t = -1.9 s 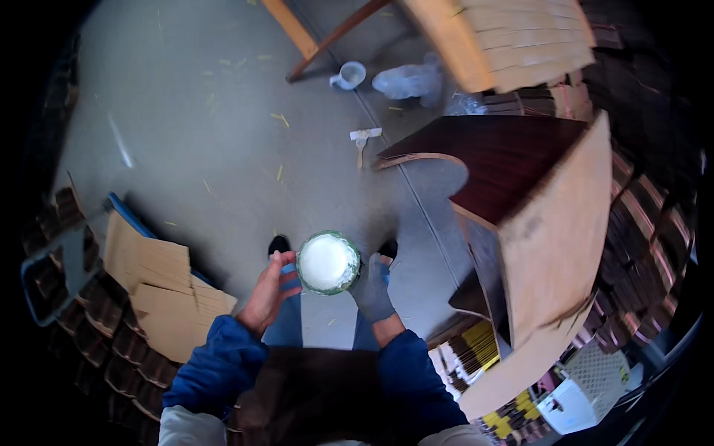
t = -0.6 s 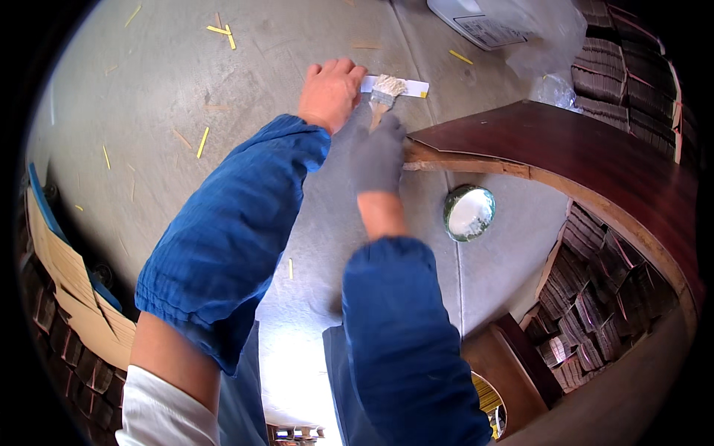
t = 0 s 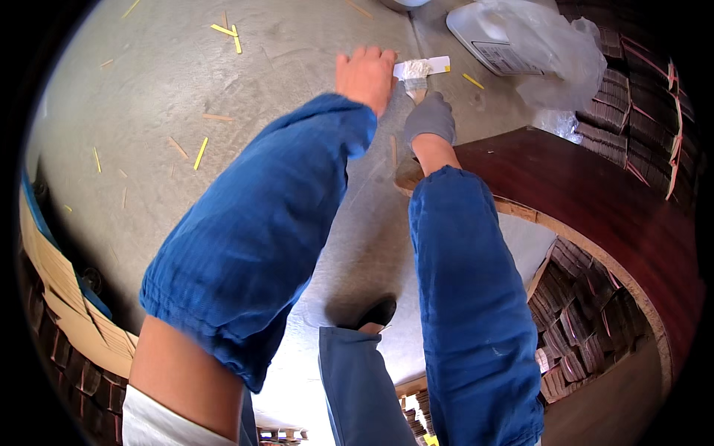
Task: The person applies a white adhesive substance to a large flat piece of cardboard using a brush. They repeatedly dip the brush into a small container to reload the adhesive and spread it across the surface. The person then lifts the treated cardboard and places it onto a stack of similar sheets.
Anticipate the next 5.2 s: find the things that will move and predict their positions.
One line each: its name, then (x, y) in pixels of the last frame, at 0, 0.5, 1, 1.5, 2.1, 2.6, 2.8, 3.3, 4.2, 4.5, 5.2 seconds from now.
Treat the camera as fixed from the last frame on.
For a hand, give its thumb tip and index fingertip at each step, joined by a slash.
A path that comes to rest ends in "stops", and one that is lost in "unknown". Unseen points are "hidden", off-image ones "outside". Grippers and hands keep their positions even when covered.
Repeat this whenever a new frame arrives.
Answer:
gray work glove: (430, 119) (319, 273) outside outside hidden hidden hidden hidden hidden hidden hidden
left hand: (394, 80)/(394, 62) outside (260, 428)/(259, 426) unknown
right hand: (419, 114)/(433, 105) (290, 251)/(309, 236) (286, 439)/(289, 427) outside unknown

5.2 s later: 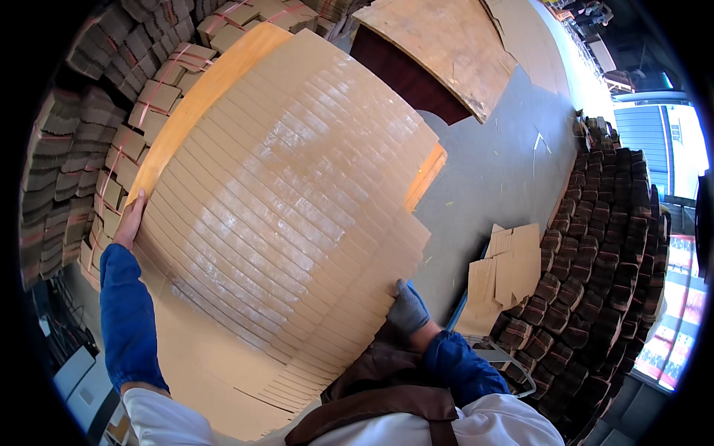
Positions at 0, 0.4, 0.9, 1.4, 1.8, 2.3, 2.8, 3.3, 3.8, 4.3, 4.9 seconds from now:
fanned stack of glue-coated cardboard sheets: (262, 240) (242, 250) (239, 261) (233, 254) (224, 262) (205, 260) (189, 259) (185, 271) (189, 281) (194, 302) (227, 378)
gray work glove: (407, 309) (403, 306) (411, 307) (409, 313) (410, 291) (399, 256) (365, 195) (305, 147) (229, 121) (247, 205) (243, 200)
left hand: (138, 191)/(147, 198) (144, 194)/(151, 203) (149, 193)/(152, 205) (142, 195)/(146, 207) (135, 199)/(139, 214) (125, 211)/(129, 226) (115, 247)/(123, 262) (119, 299)/(130, 312) (130, 333)/(146, 344) (130, 340)/(140, 346) (319, 431)/(318, 441)
right hand: (394, 283)/(384, 278) (395, 280)/(378, 277) (401, 280)/(386, 275) (396, 286)/(384, 279) (395, 262)/(382, 257) (380, 227)/(367, 226) (336, 176)/(328, 181) (262, 144)/(261, 145) (194, 140)/(203, 138) (233, 224)/(214, 213) (234, 223)/(215, 210)

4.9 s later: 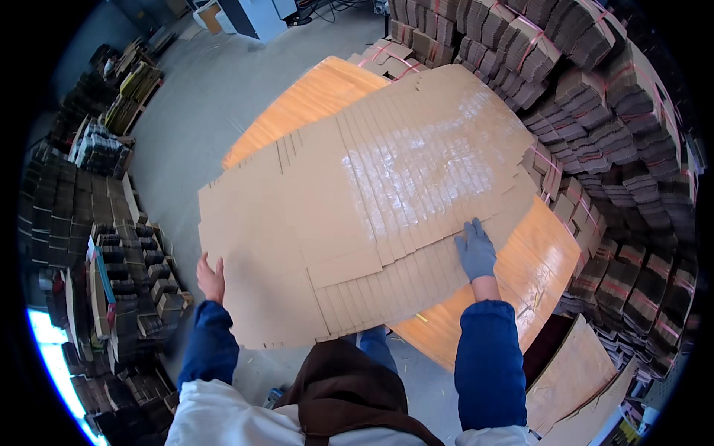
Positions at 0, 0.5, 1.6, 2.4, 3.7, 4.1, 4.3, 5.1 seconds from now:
fanned stack of glue-coated cardboard sheets: (357, 212) (500, 327) stops
thin pile of plain cardboard sheets: (597, 413) (597, 413) (597, 413) (578, 435) (568, 436) stops
gray work glove: (476, 250) (424, 366) outside outside outside outside outside outside
left hand: (222, 258)/(207, 251) (260, 284)/(260, 281) (498, 418)/(497, 414) (519, 439)/(516, 433) outside outside outside outside
right hand: (460, 239)/(470, 224) (407, 344)/(416, 331) outside outside outside outside outside outside

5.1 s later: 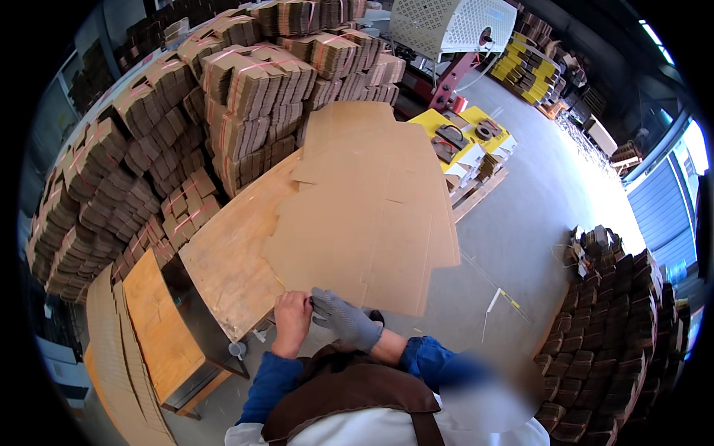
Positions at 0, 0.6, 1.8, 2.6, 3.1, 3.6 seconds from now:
gray work glove: (347, 319) (355, 321) (302, 322) (319, 315) (292, 311) (232, 278)
left hand: (308, 299)/(306, 298) (320, 301)/(320, 296) (257, 307)/(254, 305) (276, 311)/(284, 308) (254, 296)/(264, 295) (261, 281)/(263, 283)
right hand: (326, 326)/(314, 299) (332, 341)/(319, 307) (289, 297)/(276, 304) (306, 323)/(285, 312) (322, 333)/(311, 328) (460, 339)/(458, 340)

